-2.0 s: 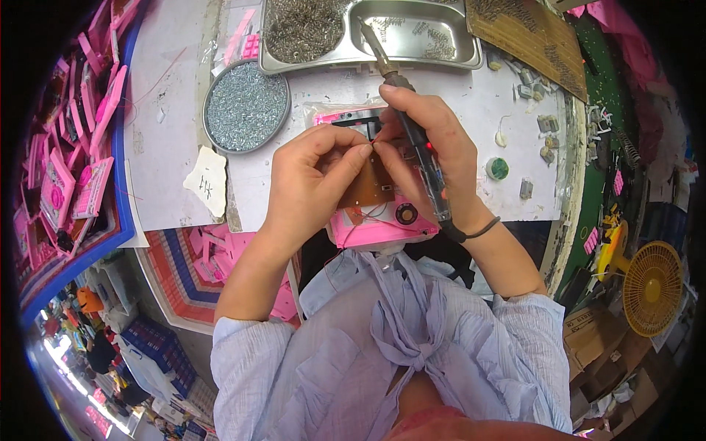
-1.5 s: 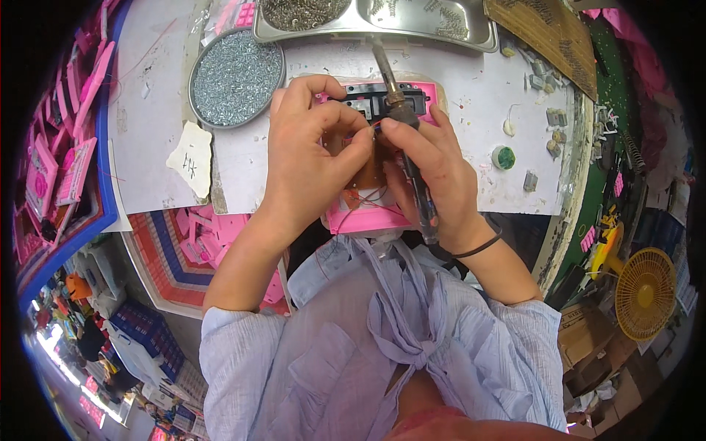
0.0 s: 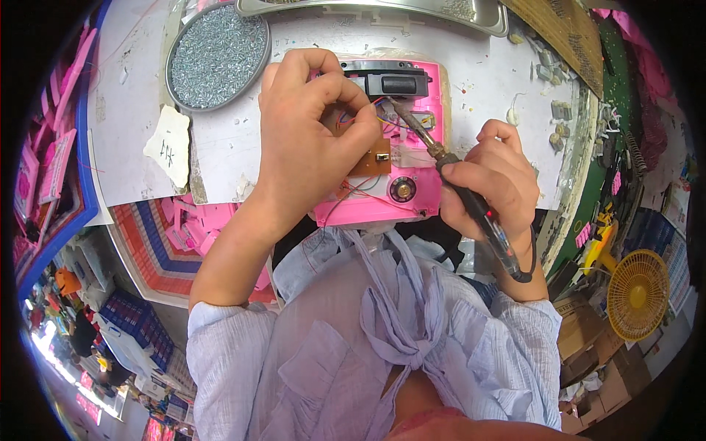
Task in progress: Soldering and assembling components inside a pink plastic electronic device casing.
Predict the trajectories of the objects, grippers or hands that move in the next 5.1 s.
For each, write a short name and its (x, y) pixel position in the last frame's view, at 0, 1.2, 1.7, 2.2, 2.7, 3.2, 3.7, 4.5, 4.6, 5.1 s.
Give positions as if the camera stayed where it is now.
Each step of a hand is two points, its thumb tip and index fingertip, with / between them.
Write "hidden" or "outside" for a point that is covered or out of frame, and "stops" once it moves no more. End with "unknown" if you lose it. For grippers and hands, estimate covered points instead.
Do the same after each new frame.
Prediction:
black soldering iron: (458, 182) (468, 177) (466, 174) (475, 180) (494, 186) (521, 191) (530, 200) (507, 190) stops
left hand: (355, 111)/(350, 105) (356, 110)/(350, 107) (355, 112)/(352, 107) (359, 110)/(353, 106) (362, 111)/(354, 109) (413, 157)/(419, 146) (387, 162)/(398, 154) (385, 177)/(391, 163) stops
right hand: (446, 178)/(446, 166) (451, 171)/(451, 157) (449, 167)/(450, 152) (457, 175)/(465, 159) (480, 185)/(490, 169) (509, 193)/(527, 176) (515, 214)/(531, 185) (488, 204)/(474, 177) (488, 205)/(474, 175) (482, 203)/(467, 173)

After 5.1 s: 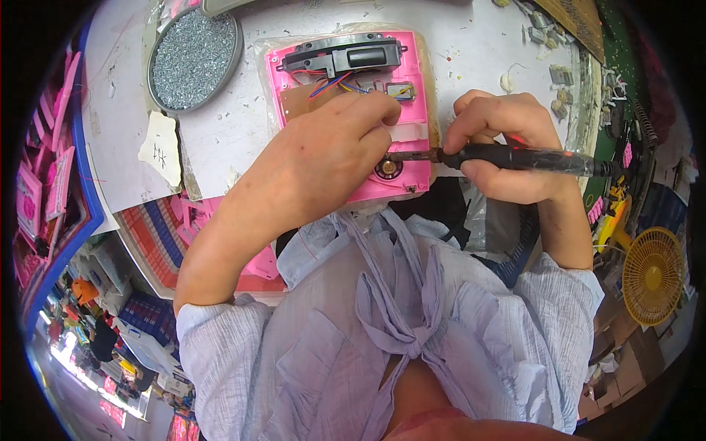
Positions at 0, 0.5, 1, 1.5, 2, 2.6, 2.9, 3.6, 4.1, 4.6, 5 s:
black soldering iron: (500, 157) (512, 164) (536, 174) (519, 169) (507, 170) (500, 164) (510, 168) (648, 238) hidden hidden hidden
left hand: (367, 159)/(379, 143) (369, 157)/(378, 141) (360, 153)/(376, 137) (369, 155)/(381, 141) (370, 154)/(377, 136) (373, 155)/(376, 138) (369, 150)/(378, 138) (357, 154)/(368, 141) (340, 160)/(355, 131) (349, 164)/(374, 144) (355, 134)/(371, 113)
right hand: (475, 175)/(456, 144) (497, 178)/(485, 146) (532, 192)/(523, 153) (509, 188)/(497, 153) (488, 182)/(475, 156) (477, 173)/(463, 151) (481, 175)/(472, 147) (655, 223)/(654, 228) (644, 164)/(637, 146) (416, 95)/(430, 88) (407, 96)/(429, 98)

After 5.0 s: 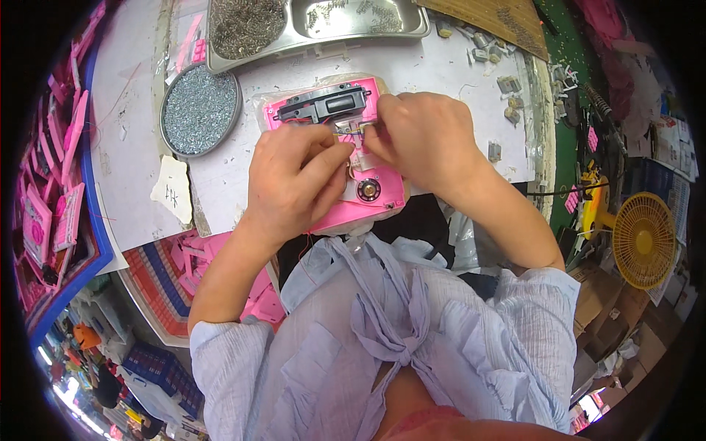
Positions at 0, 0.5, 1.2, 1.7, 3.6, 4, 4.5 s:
pink plastic back cover: hidden hidden hidden hidden hidden (418, 113) (351, 155)
left hand: (338, 167)/(348, 148) (341, 145)/(351, 127) (350, 136)/(356, 118) (355, 142)/(365, 127) (359, 114)/(356, 94) (370, 135)/(341, 69) (332, 174)/(282, 113)
right hand: (376, 131)/(394, 129) (383, 124)/(395, 130) (392, 125)/(399, 127) (378, 126)/(394, 130) unknown

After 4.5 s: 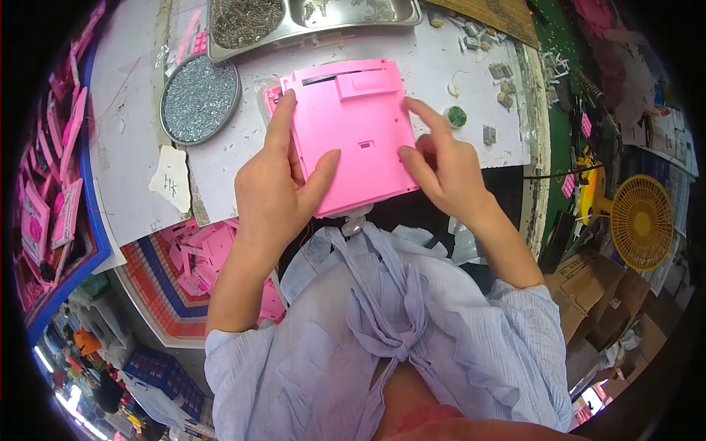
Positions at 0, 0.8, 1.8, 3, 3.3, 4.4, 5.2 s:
pink plastic back cover: (351, 135) (336, 134) stops
left hand: (332, 155)/(283, 96) (310, 184)/(284, 142) (201, 106)/(197, 108) (222, 113)/(219, 121) (275, 129)/(268, 135) (302, 132)/(296, 129) (353, 130)/(351, 120)
right hand: (400, 152)/(409, 102) (389, 162)/(367, 116) (377, 139)/(396, 125) (200, 54)/(208, 52) (359, 56)/(366, 60) (217, 82)/(218, 78) (399, 161)/(398, 148)

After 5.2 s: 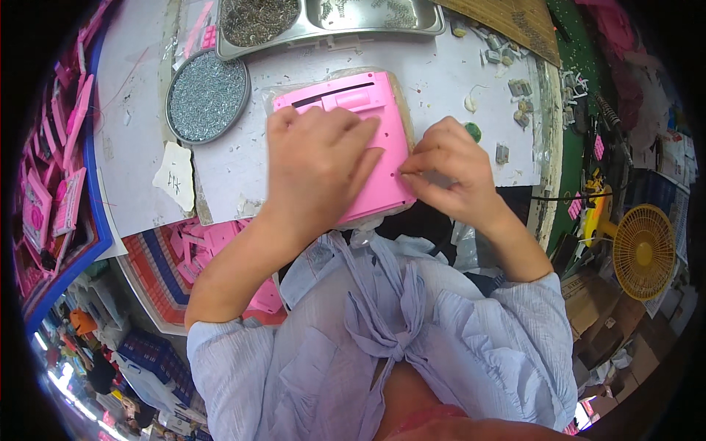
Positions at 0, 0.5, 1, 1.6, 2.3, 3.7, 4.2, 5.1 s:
grey electric screwdriver: hidden hidden hidden (556, 187) (558, 237) (515, 172) (492, 18) (258, 4)
left hand: (364, 143)/(362, 132) (206, 110)/(201, 111) (217, 101)/(218, 94) (360, 196)/(357, 188) (343, 154)/(323, 163) (353, 184)/(353, 174) (358, 178)/(349, 175) (234, 110)/(220, 98)
right hand: (409, 177)/(409, 166) (440, 137)/(437, 116) unknown

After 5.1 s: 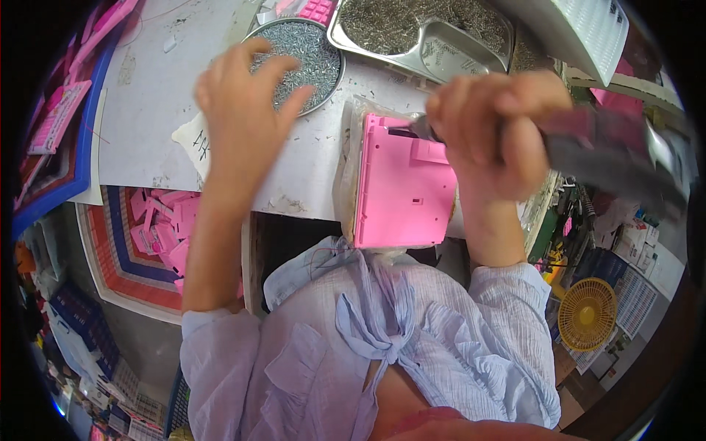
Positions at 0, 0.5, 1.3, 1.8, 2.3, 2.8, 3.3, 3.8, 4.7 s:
grey electric screwdriver: (563, 143) (532, 95) (549, 253) (519, 310) (507, 264) (504, 301) (500, 324) (477, 318) (559, 270)
left hand: (312, 100)/(306, 80) (290, 78)/(279, 81) (344, 180)/(340, 174) (349, 214)/(346, 202) (328, 224)/(331, 219) (351, 224)/(349, 219) (327, 193)/(331, 187) (391, 172)/(398, 156) (393, 212)/(413, 192)
right hand: (514, 134)/(494, 113) (392, 97)/(412, 94) (523, 278)/(493, 176) (459, 325)/(450, 243) (378, 261)/(400, 229) (410, 305)/(419, 257) (416, 326)/(428, 290) (389, 297)/(404, 291) (501, 244)/(504, 229)

